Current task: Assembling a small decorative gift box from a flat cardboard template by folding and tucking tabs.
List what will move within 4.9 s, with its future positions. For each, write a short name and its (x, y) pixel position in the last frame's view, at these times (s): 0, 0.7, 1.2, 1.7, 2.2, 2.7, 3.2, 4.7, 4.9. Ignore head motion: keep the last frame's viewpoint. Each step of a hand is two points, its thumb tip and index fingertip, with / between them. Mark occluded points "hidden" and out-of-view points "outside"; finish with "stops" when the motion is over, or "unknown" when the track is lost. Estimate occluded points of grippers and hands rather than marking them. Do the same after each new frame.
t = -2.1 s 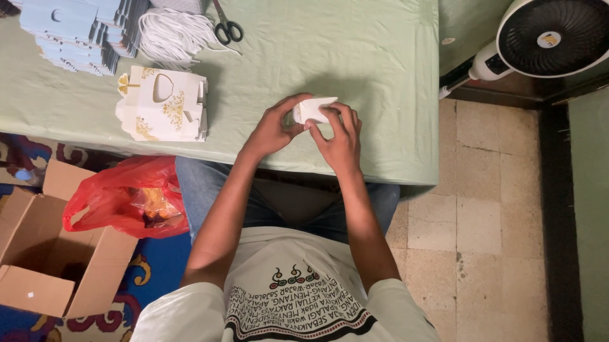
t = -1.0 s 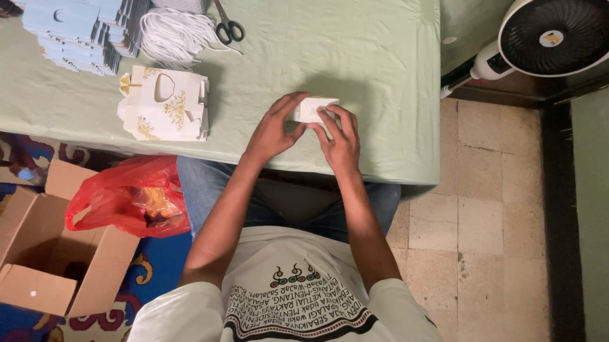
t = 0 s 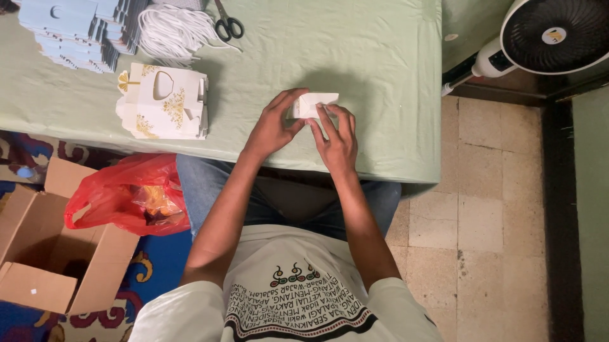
left hand: (306, 121)/(309, 90) (307, 121)/(309, 91) (306, 120)/(310, 90) (316, 120)/(310, 88) (311, 107)/(298, 82) (321, 115)/(303, 82) (321, 113)/(306, 81) (316, 111)/(306, 83) (316, 111)/(305, 83)
right hand: (309, 120)/(317, 105) (315, 122)/(326, 111) (323, 117)/(328, 109) (328, 113)/(328, 108) (312, 123)/(329, 103) (316, 123)/(327, 107) (316, 123)/(328, 111) (321, 114)/(329, 96) (320, 113)/(329, 95)

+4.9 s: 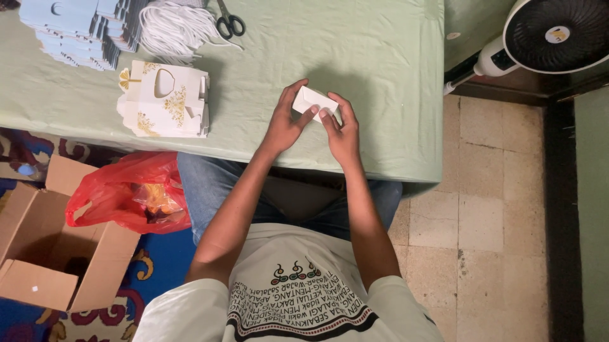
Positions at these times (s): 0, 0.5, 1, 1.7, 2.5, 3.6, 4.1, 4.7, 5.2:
right hand: (321, 112)/(331, 94) (328, 107)/(340, 89) (328, 110)/(339, 88) (322, 111)/(336, 90) (318, 116)/(332, 92) (322, 107)/(326, 96) (326, 102)/(325, 96) stops

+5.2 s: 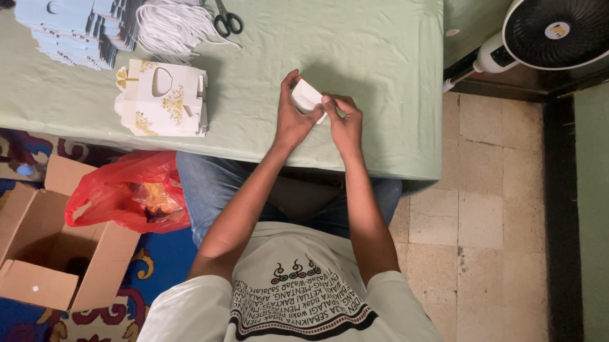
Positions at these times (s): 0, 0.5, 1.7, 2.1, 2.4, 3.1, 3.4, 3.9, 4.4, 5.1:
left hand: (324, 108)/(297, 72) (328, 123)/(297, 75) (319, 120)/(304, 99) (317, 123)/(305, 105) (318, 123)/(305, 105) (319, 120)/(312, 106) (318, 120)/(311, 104) (318, 121)/(310, 102) (321, 122)/(300, 80) (302, 102)/(279, 87)
right hand: (325, 97)/(322, 96) (330, 99)/(326, 101) (319, 108)/(330, 93) (320, 111)/(324, 98) (321, 105)/(323, 100) (323, 102)/(321, 102) (323, 101)/(321, 102) (323, 103)/(320, 107) (330, 105)/(325, 108) (324, 124)/(342, 105)

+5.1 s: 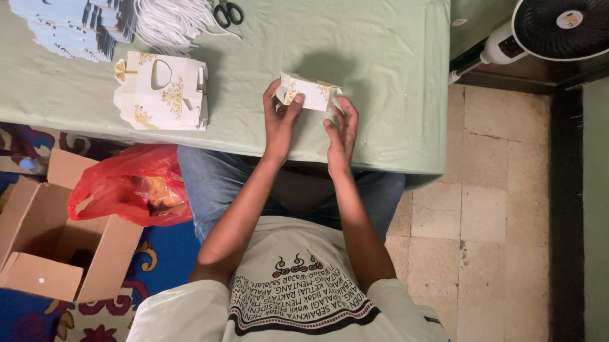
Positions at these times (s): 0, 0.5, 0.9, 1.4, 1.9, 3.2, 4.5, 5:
small white and gold gift box: (307, 93) (316, 100) (322, 101) (316, 100) (330, 122) (329, 128) stops
left hand: (304, 95)/(280, 80) (331, 124)/(304, 88) (324, 127)/(314, 83) (314, 111)/(300, 81) (325, 139)/(322, 96) (323, 139)/(327, 101) (327, 134)/(313, 112) (329, 137)/(316, 113)
right hand: (327, 118)/(344, 99) (355, 109)/(340, 116) (360, 111)/(340, 117) (325, 117)/(331, 123) (376, 121)/(339, 125) (369, 132)/(335, 133) (362, 126)/(326, 109) (367, 129)/(327, 109)

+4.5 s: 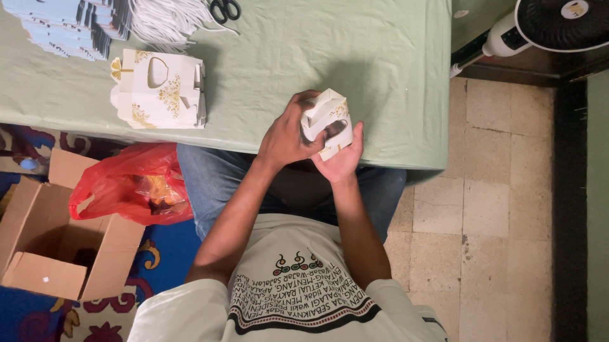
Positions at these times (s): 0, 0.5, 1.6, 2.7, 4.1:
small white and gold gift box: (327, 123) (329, 125) (330, 118) (332, 125) (334, 136)
left hand: (326, 131)/(312, 108) (328, 133)/(315, 110) (330, 131)/(316, 109) (337, 149)/(318, 120) (340, 145)/(327, 117)
right hand: (362, 122)/(325, 105) (368, 125)/(327, 105) (363, 114)/(336, 108) (377, 124)/(333, 124) (359, 136)/(329, 116)

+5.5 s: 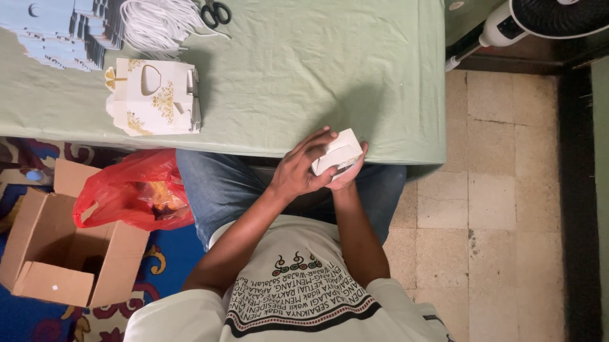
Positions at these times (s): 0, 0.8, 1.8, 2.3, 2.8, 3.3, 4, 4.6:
small white and gold gift box: (337, 154) (335, 155) (304, 117) (289, 100) (295, 91) stops
left hand: (337, 169)/(330, 149) (336, 171)/(324, 157) (309, 117)/(283, 102) (308, 114)/(280, 115) (287, 111)/(276, 101) (295, 105)/(278, 89) (286, 99)/(278, 81) (284, 100)/(273, 75)
right hand: (363, 143)/(329, 124) (364, 145)/(328, 129) (352, 119)/(314, 112) (312, 115)/(308, 101) (311, 103)/(308, 93) (313, 102)/(306, 88) (306, 108)/(318, 81) (305, 103)/(320, 77)

